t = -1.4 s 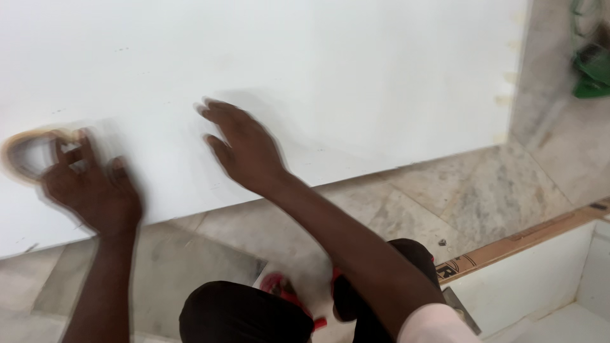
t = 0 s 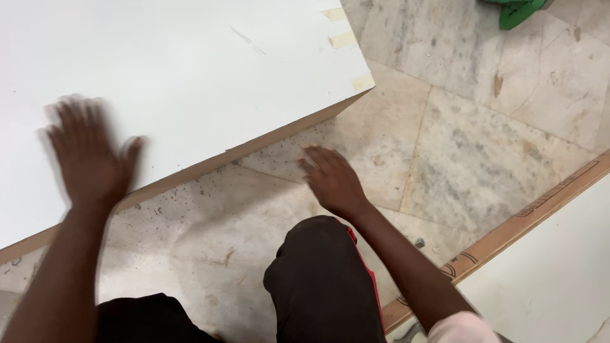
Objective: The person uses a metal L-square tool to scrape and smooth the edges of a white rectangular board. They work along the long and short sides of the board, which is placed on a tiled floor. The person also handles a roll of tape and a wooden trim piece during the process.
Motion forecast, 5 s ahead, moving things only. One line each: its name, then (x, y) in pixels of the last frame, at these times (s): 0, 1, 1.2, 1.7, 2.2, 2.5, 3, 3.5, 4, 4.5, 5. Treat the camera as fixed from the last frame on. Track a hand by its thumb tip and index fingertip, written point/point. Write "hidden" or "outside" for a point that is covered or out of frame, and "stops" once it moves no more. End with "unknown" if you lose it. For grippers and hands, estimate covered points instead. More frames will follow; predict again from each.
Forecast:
left hand: (141, 139)/(89, 98) (264, 153)/(236, 96) (263, 151)/(236, 98) (262, 148)/(235, 96) (260, 151)/(236, 99) (246, 151)/(237, 111) (223, 168)/(221, 166) (236, 174)/(270, 158) (282, 195)/(301, 166) (275, 193)/(312, 164) (305, 208)/(311, 169)
right hand: (307, 181)/(301, 160) (293, 115)/(306, 124) (287, 121)/(301, 120) (306, 114)/(296, 124) (268, 137)/(282, 136) (277, 132)/(274, 140) (267, 155)/(268, 176) (269, 162)/(266, 149) (316, 155)/(296, 160) (319, 156)/(300, 155) (324, 162)/(309, 167)

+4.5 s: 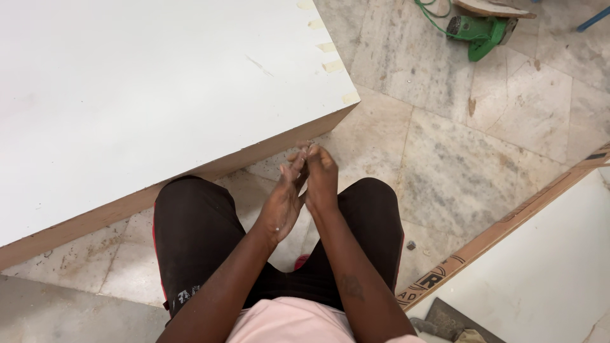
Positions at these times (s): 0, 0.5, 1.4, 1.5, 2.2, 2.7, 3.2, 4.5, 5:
left hand: (280, 164)/(308, 153) (302, 180)/(307, 157) (275, 175)/(282, 156) (284, 182)/(293, 158) (284, 189)/(295, 173) (283, 189)/(302, 165) (261, 134)/(288, 132) (261, 144)/(278, 159) (261, 153)/(279, 146)
right hand: (313, 145)/(299, 146) (317, 151)/(306, 157) (291, 160)/(290, 156) (295, 159)/(292, 155) (302, 153)/(293, 166) (314, 145)/(297, 159) (284, 156)/(304, 135) (274, 153)/(283, 136) (281, 152)/(277, 143)

